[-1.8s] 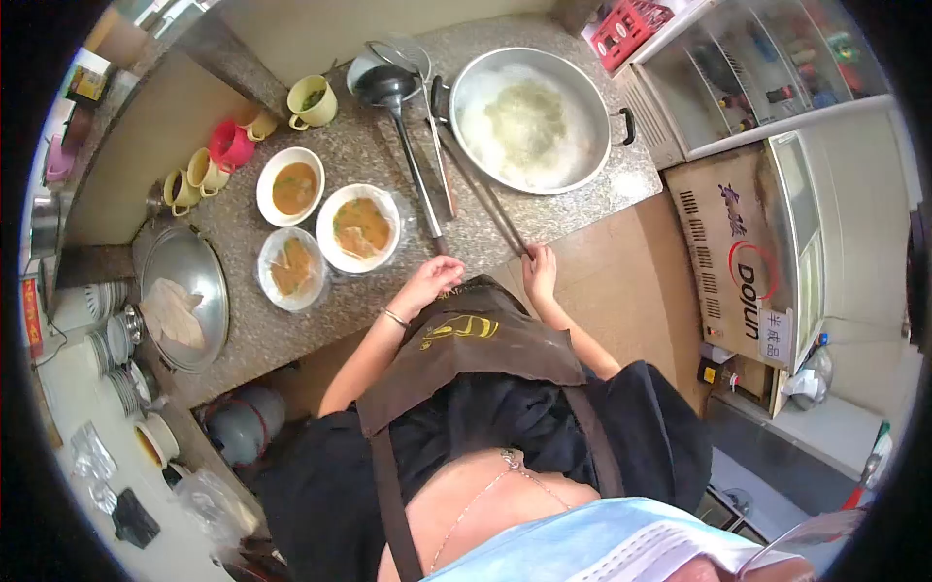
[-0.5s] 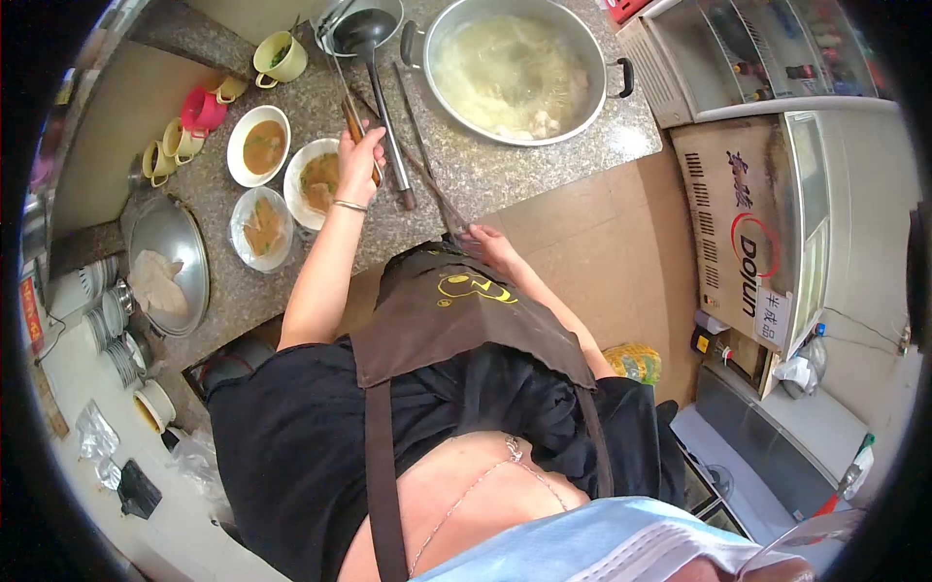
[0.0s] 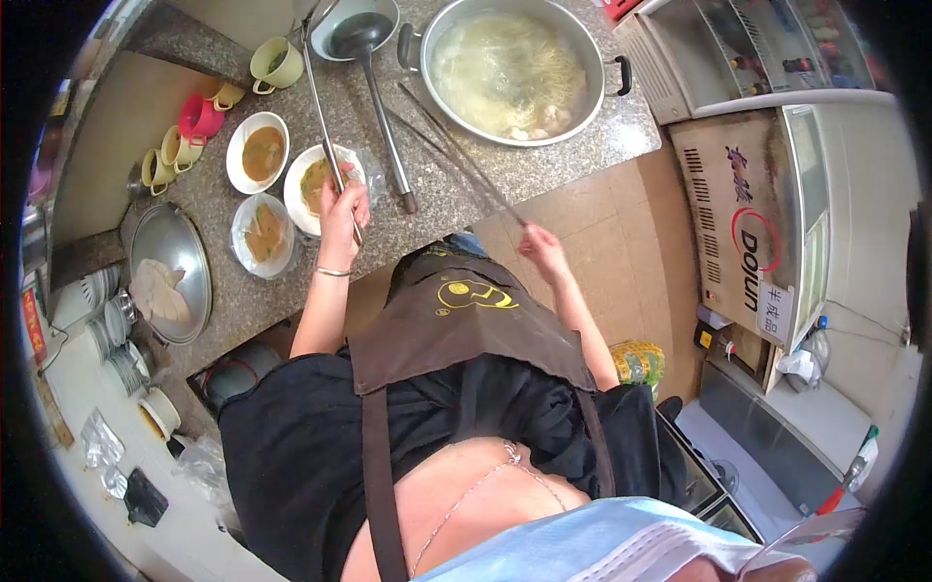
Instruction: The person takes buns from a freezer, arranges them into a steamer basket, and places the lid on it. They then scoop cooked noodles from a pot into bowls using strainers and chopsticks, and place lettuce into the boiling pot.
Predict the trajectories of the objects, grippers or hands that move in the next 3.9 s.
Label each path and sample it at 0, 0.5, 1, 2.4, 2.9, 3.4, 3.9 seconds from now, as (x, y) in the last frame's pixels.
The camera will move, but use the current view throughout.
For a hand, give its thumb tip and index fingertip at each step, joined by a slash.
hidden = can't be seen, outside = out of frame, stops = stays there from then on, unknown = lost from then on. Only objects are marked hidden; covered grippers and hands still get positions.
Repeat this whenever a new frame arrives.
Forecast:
wire strainer with orange handle: (317, 102) (362, 99) (461, 48) (509, 108) (486, 101) (499, 132) (491, 125)
pair of long dark chopsticks: (466, 163) (542, 161) (617, 60) (623, 67) (612, 81) (675, 123) (591, 142)
portion of cooked noodles: hidden hidden hidden (534, 76) (522, 91) (544, 98) (513, 79)
left hand: (362, 185)/(353, 167) (375, 216)/(369, 200) (447, 145)/(430, 116) (475, 148)/(483, 147) (465, 169)/(458, 165) (454, 169)/(465, 164) (496, 209)/(496, 200)
right hand: (529, 228)/(520, 225) (591, 167)/(585, 170) (630, 53)/(629, 56) (653, 54)/(645, 61) (646, 73)/(637, 78) (735, 133)/(717, 135) (634, 168)/(622, 163)

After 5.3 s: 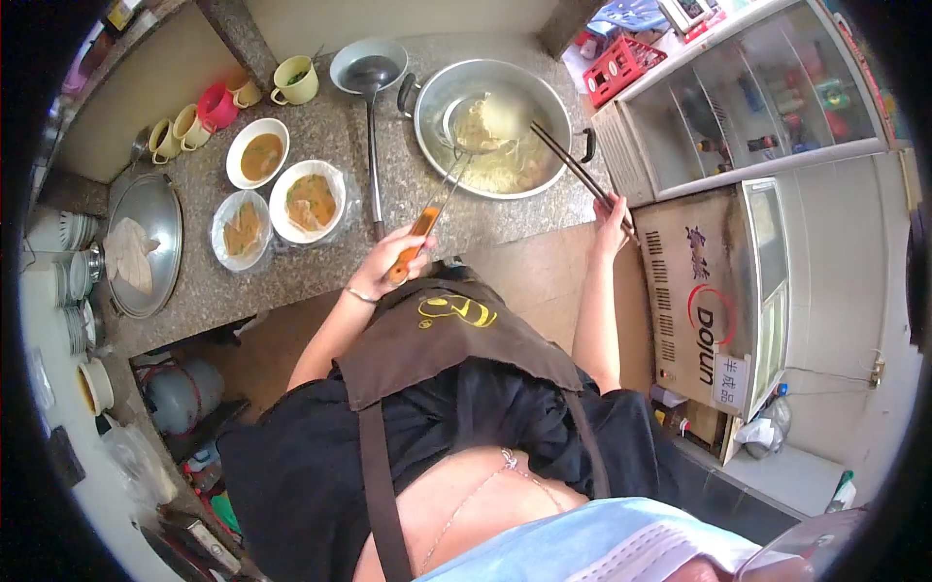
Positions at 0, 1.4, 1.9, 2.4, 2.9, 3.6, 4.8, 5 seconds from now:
wire strainer with orange handle: (459, 166) (484, 146) (474, 157) (349, 202) (272, 260) (419, 131) (449, 145) (457, 152)
pair of long dark chopsticks: (585, 178) (597, 123) (598, 102) (500, 85) (385, 149) (528, 110) (563, 147) (562, 138)
portion of cooked noodles: (491, 122) (480, 104) (475, 109) (345, 126) (296, 206) (304, 204) stops
left hand: (422, 236)/(434, 231) (462, 219)/(469, 210) (470, 214)/(471, 204) (388, 317)/(376, 288) (329, 349)/(298, 328) (408, 212)/(392, 190) (430, 181)/(425, 177) (433, 172)/(435, 177)
right hand: (628, 203)/(615, 196) (667, 143)/(650, 143) (676, 122)/(658, 121) (618, 66)/(592, 72) (444, 114)/(432, 128) (538, 114)/(537, 110) (588, 144)/(581, 147) (599, 142)/(591, 142)

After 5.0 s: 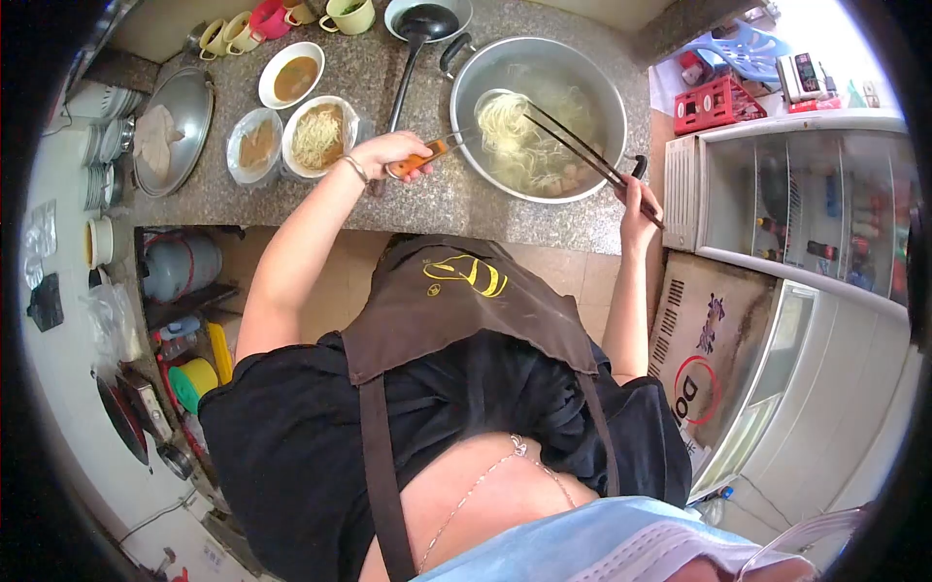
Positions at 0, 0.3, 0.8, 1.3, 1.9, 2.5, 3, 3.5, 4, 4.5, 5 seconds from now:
wire strainer with orange handle: (466, 137) (462, 118) (465, 134) (472, 131) (479, 136) (478, 149) (463, 158) (225, 200) (183, 227) (181, 207) (474, 83)
pair of long dark chopsticks: (594, 160) (591, 181) (586, 164) (567, 187) (601, 118) (644, 161) (631, 129) (426, 102) (259, 168) (411, 128) (588, 125)
portion of cooked noodles: (504, 122) (501, 113) (502, 113) (503, 88) (514, 92) (522, 83) (522, 93) (303, 86) (252, 148) stops
left hand: (431, 151)/(434, 157) (425, 160)/(426, 161) (430, 160)/(432, 165) (463, 204)/(465, 195) (463, 201)/(468, 193) (439, 230)/(450, 212) (426, 241)/(436, 228) (242, 316)/(235, 278) (206, 301)/(190, 274) (198, 306)/(180, 281) (421, 143)/(422, 117)
right hand: (634, 181)/(626, 177) (625, 185)/(616, 185) (630, 179)/(621, 175) (604, 222)/(595, 217) (652, 206)/(641, 194) (681, 239)/(672, 227) (680, 218)/(673, 209) (560, 141)/(542, 138) (299, 158)/(298, 160) (506, 171)/(492, 167) (591, 122)/(594, 121)

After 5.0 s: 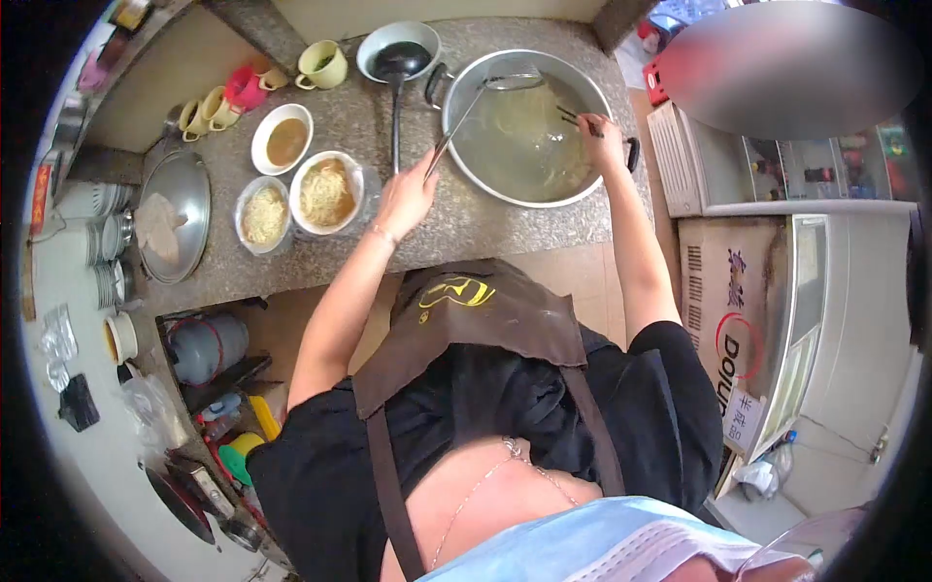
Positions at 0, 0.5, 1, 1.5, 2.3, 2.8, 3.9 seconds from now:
wire strainer with orange handle: (469, 109) (485, 150) (481, 150) (494, 155) (487, 145) (502, 159) (485, 157)
pair of long dark chopsticks: (580, 122) (593, 164) (592, 114) (614, 166) (605, 146) (622, 160) (604, 167)
portion of cooked noodles: hidden hidden (526, 136) (533, 158) (531, 139) (538, 151) (517, 156)
left hand: (434, 177)/(428, 153) (454, 176)/(449, 174) (441, 179)/(442, 182) (457, 194)/(453, 191) (447, 188)/(448, 183) (463, 178)/(462, 185) (440, 181)/(436, 185)
right hand: (581, 119)/(584, 117) (629, 165)/(617, 165) (594, 115)/(593, 111) (646, 166)/(636, 167) (610, 142)/(609, 140) (643, 158)/(638, 157) (635, 167)/(628, 166)

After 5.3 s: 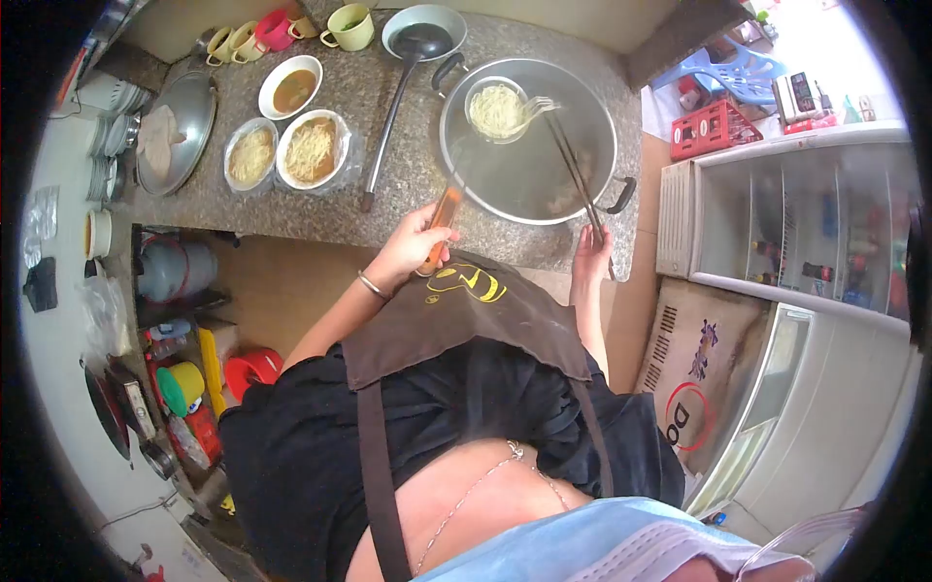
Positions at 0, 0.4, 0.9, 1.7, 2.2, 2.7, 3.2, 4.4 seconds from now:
wire strainer with orange handle: (470, 157) (478, 162) (450, 161) (405, 153) (367, 159) (343, 176) (235, 144) (212, 130)
pair of long dark chopsticks: (577, 182) (591, 147) (610, 170) (575, 168) (562, 149) (540, 101) (451, 107) (312, 110)
portion of cooked noodles: (497, 111) (508, 124) (507, 108) (511, 112) (498, 115) (487, 124) (354, 56) (291, 89)
left hand: (448, 231)/(455, 209) (448, 227)/(458, 212) (408, 237)/(417, 226) (357, 217)/(361, 216) (335, 219)/(337, 219) (314, 234)/(315, 234) (213, 237)/(225, 211) (209, 212)/(199, 188)
right hand: (612, 235)/(603, 225) (644, 230)/(634, 218) (656, 246)/(647, 234) (613, 259)/(610, 244) (605, 243)/(599, 225) (597, 209)/(592, 189) (549, 172)/(536, 165) (344, 113)/(346, 113)

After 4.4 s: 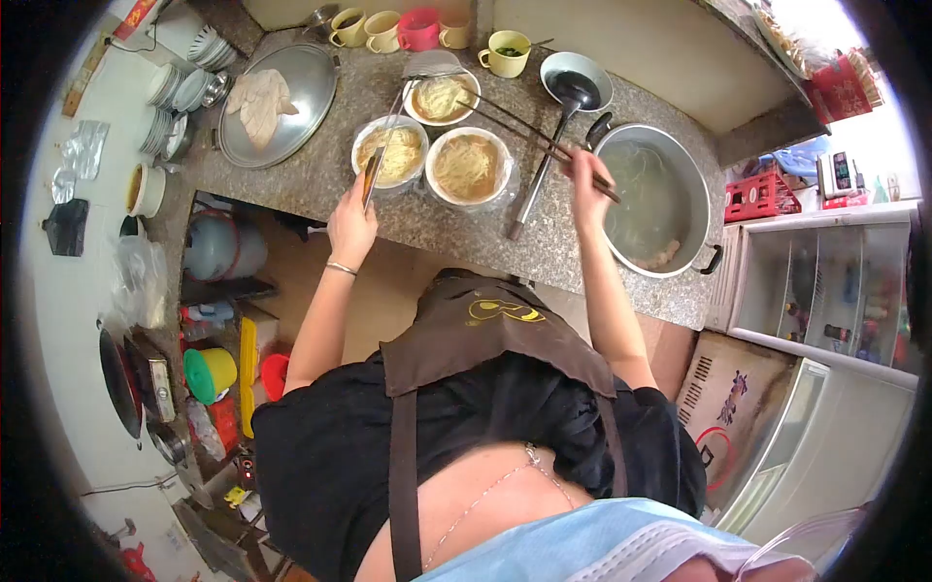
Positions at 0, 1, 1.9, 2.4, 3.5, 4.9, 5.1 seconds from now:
wire strainer with orange handle: (396, 113) (639, 177) (622, 206) (623, 203) (640, 211) (471, 210) (463, 209)
pair of long dark chopsticks: (539, 138) (702, 229) (703, 243) (702, 255) (682, 236) (699, 245) (695, 241)
small portion of cooked noodles: hidden hidden (654, 199) (657, 185) (674, 181) (505, 151) (497, 163)
left hand: (370, 203)/(363, 172) (605, 200)/(604, 187) (590, 233)/(587, 236) (595, 235)/(593, 238) (617, 269)/(617, 266) (464, 344)/(447, 313) (459, 335)/(442, 306)
right hand: (580, 156)/(572, 154) (705, 230)/(706, 228) (732, 253)/(725, 251) (741, 272)/(731, 270) (704, 292)/(699, 286) (737, 280)/(728, 273) (735, 268)/(725, 263)

